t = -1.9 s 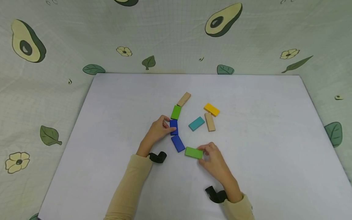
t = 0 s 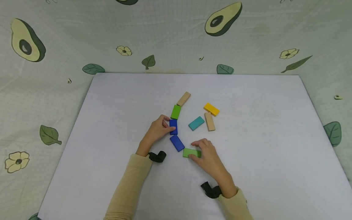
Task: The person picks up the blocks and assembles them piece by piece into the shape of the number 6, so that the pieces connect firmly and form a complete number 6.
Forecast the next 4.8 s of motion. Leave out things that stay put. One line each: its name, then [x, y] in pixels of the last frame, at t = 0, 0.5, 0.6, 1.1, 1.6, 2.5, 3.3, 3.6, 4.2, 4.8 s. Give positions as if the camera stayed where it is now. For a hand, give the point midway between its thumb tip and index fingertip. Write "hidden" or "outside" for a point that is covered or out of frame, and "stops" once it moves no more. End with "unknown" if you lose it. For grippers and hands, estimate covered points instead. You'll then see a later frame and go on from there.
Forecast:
right hand: [192, 152] [180, 147] [180, 147] [181, 149] [181, 149] [180, 149] [192, 156] [193, 156] [193, 156] [203, 141]

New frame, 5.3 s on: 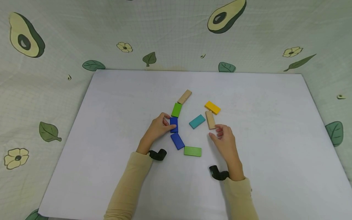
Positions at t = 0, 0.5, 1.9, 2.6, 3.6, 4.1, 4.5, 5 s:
plain wooden block: [211, 120] [211, 119] [212, 125] [210, 136] [210, 143] stops
right hand: [215, 131] [214, 126] [217, 134] [216, 146] [213, 150] stops

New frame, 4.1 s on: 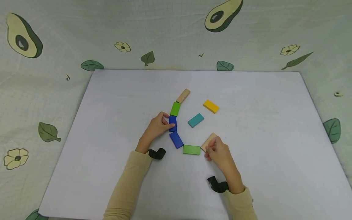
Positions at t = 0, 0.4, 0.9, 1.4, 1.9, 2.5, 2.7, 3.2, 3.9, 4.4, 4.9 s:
right hand: [210, 149] [210, 149] [210, 150] [209, 149] [209, 150] [209, 152] [209, 151] [215, 134] [206, 120] [201, 119] [201, 119]

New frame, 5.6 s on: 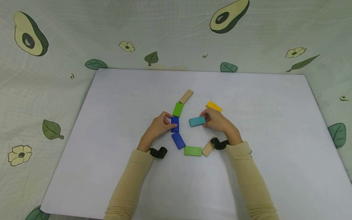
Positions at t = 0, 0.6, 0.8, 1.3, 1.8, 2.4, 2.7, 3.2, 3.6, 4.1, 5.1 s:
teal block: [197, 122] [190, 122] [189, 121] stops
right hand: [204, 121] [197, 121] [195, 120] [193, 119] [193, 119] [192, 118] [192, 117] [204, 113] [219, 107] [222, 109] [221, 111]

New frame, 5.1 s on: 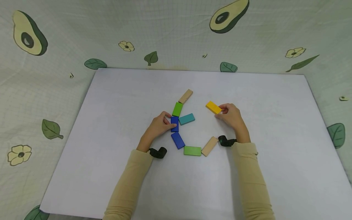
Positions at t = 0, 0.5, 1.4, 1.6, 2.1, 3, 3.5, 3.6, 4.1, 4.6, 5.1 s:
yellow block: [214, 108] [214, 109] [212, 114] [211, 116] [207, 122] [203, 121] stops
right hand: [221, 111] [221, 112] [220, 118] [219, 120] [214, 126] [210, 125] [209, 126] [210, 126] [214, 128] [217, 136] [216, 145]

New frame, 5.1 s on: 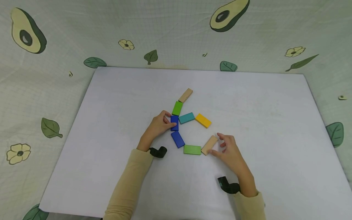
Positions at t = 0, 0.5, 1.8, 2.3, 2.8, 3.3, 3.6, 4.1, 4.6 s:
plain wooden block: [210, 145] [210, 145] [211, 140] [209, 138] stops
right hand: [216, 144] [215, 148] [215, 143] [213, 141] [211, 140] [211, 140] [211, 140] [208, 143] [202, 151]

